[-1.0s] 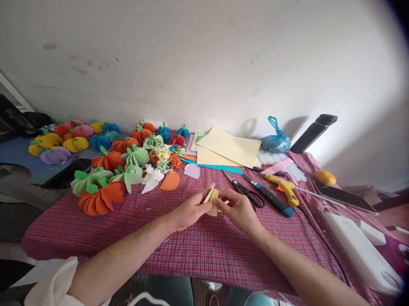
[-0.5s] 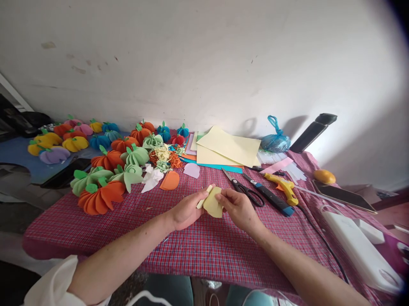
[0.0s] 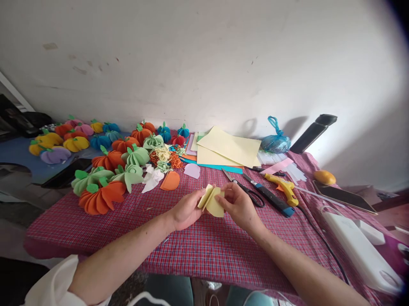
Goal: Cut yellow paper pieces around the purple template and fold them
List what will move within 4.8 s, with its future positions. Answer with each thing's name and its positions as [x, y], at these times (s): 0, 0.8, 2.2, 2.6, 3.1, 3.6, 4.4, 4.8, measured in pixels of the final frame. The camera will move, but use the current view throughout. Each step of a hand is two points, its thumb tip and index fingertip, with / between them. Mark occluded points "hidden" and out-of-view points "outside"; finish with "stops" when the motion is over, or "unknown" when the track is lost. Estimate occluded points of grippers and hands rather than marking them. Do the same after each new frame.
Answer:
stack of folded yellow paper cutouts: [212, 201] [213, 200] [213, 198] [210, 199] [208, 196] [208, 194] [212, 194] [212, 195]
left hand: [206, 189]/[219, 186] [213, 197]/[216, 182] [210, 192]/[210, 194] [211, 194]/[214, 192] [204, 187]/[206, 184] [202, 185]/[201, 185] [204, 186]/[205, 186] [206, 189]/[205, 192]
right hand: [218, 196]/[221, 193] [219, 195]/[215, 199] [220, 193]/[218, 198] [215, 195]/[209, 194] [211, 188]/[209, 193] [211, 190]/[210, 196] [215, 188]/[215, 193] [215, 189]/[213, 196]

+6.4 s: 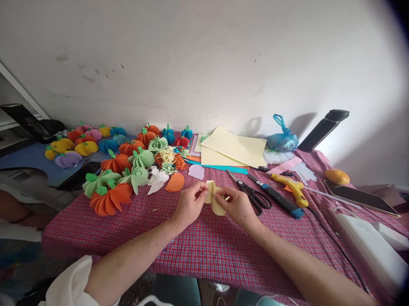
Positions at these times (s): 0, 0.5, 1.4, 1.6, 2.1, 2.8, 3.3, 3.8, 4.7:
left hand: [208, 191]/[210, 191] [205, 186]/[206, 189] [204, 189]/[211, 187] [210, 193]/[215, 190] [203, 185]/[205, 187] [203, 184]/[205, 184] [211, 194]/[214, 196] [207, 195]/[215, 194] [211, 194]/[210, 182]
right hand: [216, 195]/[215, 199] [219, 194]/[214, 191] [223, 192]/[224, 181] [217, 195]/[220, 184] [224, 190]/[219, 188] [222, 190]/[220, 193] [218, 198]/[217, 188] [218, 200]/[217, 200] [219, 194]/[220, 194]

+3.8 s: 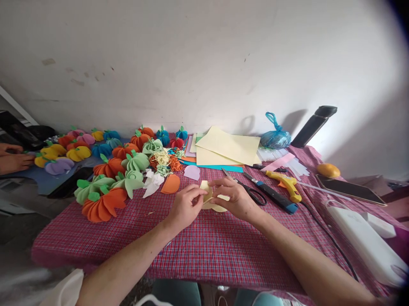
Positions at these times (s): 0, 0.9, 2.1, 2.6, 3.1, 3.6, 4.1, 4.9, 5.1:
stack of folded yellow paper cutouts: [218, 205] [218, 205] [218, 205] [218, 205] [218, 205] [218, 205] [218, 202] [219, 202] [218, 193]
single yellow paper cutout: [206, 190] [208, 192] [208, 195] [219, 183] [197, 191] [173, 185] stops
left hand: [202, 195]/[209, 194] [205, 194]/[204, 183] [207, 196]/[206, 185] [146, 166]/[142, 159] [134, 167]/[130, 160] [138, 166]/[137, 159] [204, 210]/[216, 211] [207, 209]/[221, 212] [200, 192]/[210, 188]
right hand: [212, 200]/[212, 200] [214, 194]/[215, 194] [214, 191]/[211, 186] [223, 180]/[222, 181] [196, 185]/[199, 187] [175, 176]/[178, 175] [222, 202]/[221, 196] [222, 208]/[219, 191] [225, 199]/[220, 191]

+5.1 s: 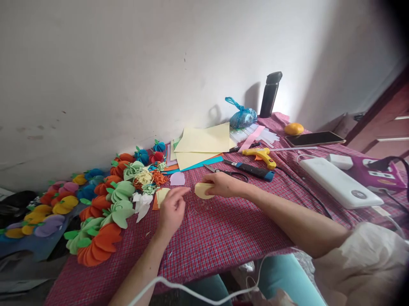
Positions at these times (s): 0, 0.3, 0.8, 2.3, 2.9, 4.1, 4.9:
stack of folded yellow paper cutouts: [204, 190] [203, 196] [199, 217] [191, 197] [190, 195] stops
left hand: [182, 198]/[190, 190] [185, 186]/[185, 177] [208, 209]/[211, 198] [189, 186]/[193, 179] [186, 185]/[191, 178] stops
right hand: [208, 194]/[203, 188] [209, 197]/[206, 198] [200, 209]/[201, 207] [196, 200]/[196, 194] [200, 194]/[198, 188] [195, 198]/[195, 193] [200, 191]/[199, 197]

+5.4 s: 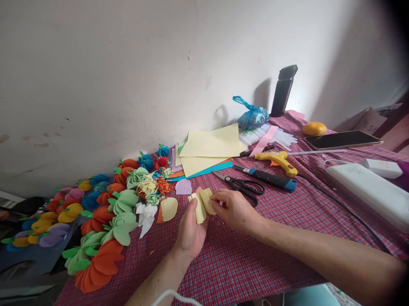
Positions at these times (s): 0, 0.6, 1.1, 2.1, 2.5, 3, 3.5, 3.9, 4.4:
right hand: [215, 203]/[212, 210] [216, 199]/[211, 203] [215, 199]/[210, 195] [212, 207]/[208, 207] [216, 203]/[214, 208] [217, 202]/[209, 202] [209, 209]/[208, 208] [214, 203]/[215, 210] [215, 201]/[217, 209]

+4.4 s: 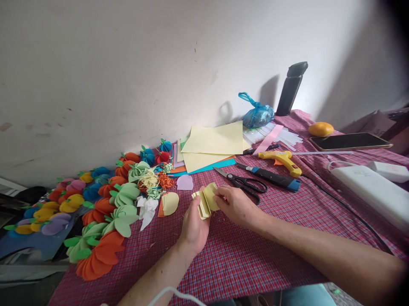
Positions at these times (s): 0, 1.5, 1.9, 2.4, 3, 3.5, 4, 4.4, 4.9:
left hand: [200, 195]/[205, 185] [199, 195]/[203, 185] [200, 195]/[202, 186] [202, 196]/[205, 186] [205, 197]/[206, 185] [205, 197]/[205, 184] [203, 196]/[206, 185] [202, 196]/[206, 185] [208, 200]/[207, 189]
right hand: [217, 197]/[219, 205] [218, 196]/[213, 189] [211, 205]/[210, 204] [208, 209]/[211, 198] [209, 209]/[209, 202] [213, 205]/[210, 208] [216, 198]/[221, 207] [217, 200]/[212, 190] [216, 201]/[213, 200]

